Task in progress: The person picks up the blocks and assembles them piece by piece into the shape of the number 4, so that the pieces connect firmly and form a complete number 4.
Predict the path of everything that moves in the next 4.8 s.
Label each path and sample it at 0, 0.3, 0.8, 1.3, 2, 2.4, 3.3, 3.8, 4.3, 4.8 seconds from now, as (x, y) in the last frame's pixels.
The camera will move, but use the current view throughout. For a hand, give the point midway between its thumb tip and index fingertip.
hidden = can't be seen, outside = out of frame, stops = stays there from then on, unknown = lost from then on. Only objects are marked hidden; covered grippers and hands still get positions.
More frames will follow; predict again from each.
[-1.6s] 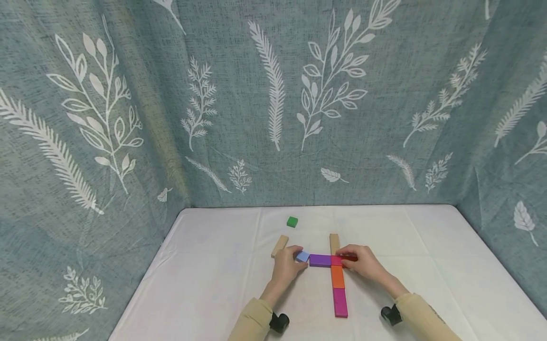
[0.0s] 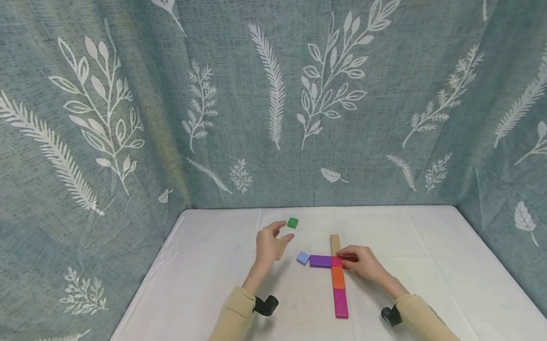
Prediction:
long natural wood block: (280, 247) (280, 247) (280, 247) (281, 244) (281, 245) (281, 245) (282, 243) (290, 230) (299, 221) (309, 218)
left hand: (279, 227) (272, 219) (271, 227) (272, 238) (272, 242) (272, 242) (272, 240) (281, 227) (290, 218) (299, 216)

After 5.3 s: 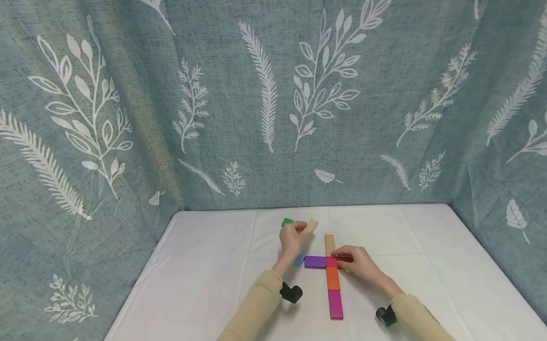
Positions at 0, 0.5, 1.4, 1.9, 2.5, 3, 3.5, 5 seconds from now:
long natural wood block: (309, 228) (308, 234) (307, 241) (307, 242) stops
left hand: (298, 226) (297, 232) (295, 239) (295, 240) (295, 242) (295, 242) (295, 241) (290, 217)

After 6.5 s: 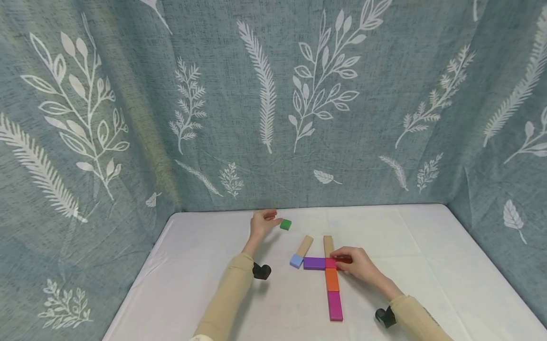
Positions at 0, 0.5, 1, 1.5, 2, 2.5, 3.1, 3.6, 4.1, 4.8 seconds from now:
small green square block: (285, 224) (285, 224) (285, 224) (286, 225) (286, 225) (287, 220) (300, 212) (313, 207) (320, 210) (314, 224)
left hand: (268, 213) (272, 220) (275, 221) (276, 221) (277, 222) (277, 216) (289, 209) (301, 205) (308, 208) (303, 221)

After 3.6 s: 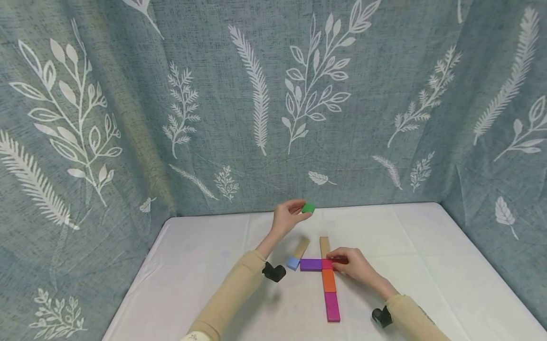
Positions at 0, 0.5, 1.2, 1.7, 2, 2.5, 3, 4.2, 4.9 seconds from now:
small green square block: (309, 207) (315, 211) (310, 225) (310, 232) (309, 233) (308, 234) hidden (308, 234) (309, 234)
left hand: (296, 207) (303, 209) (299, 222) (299, 229) stops

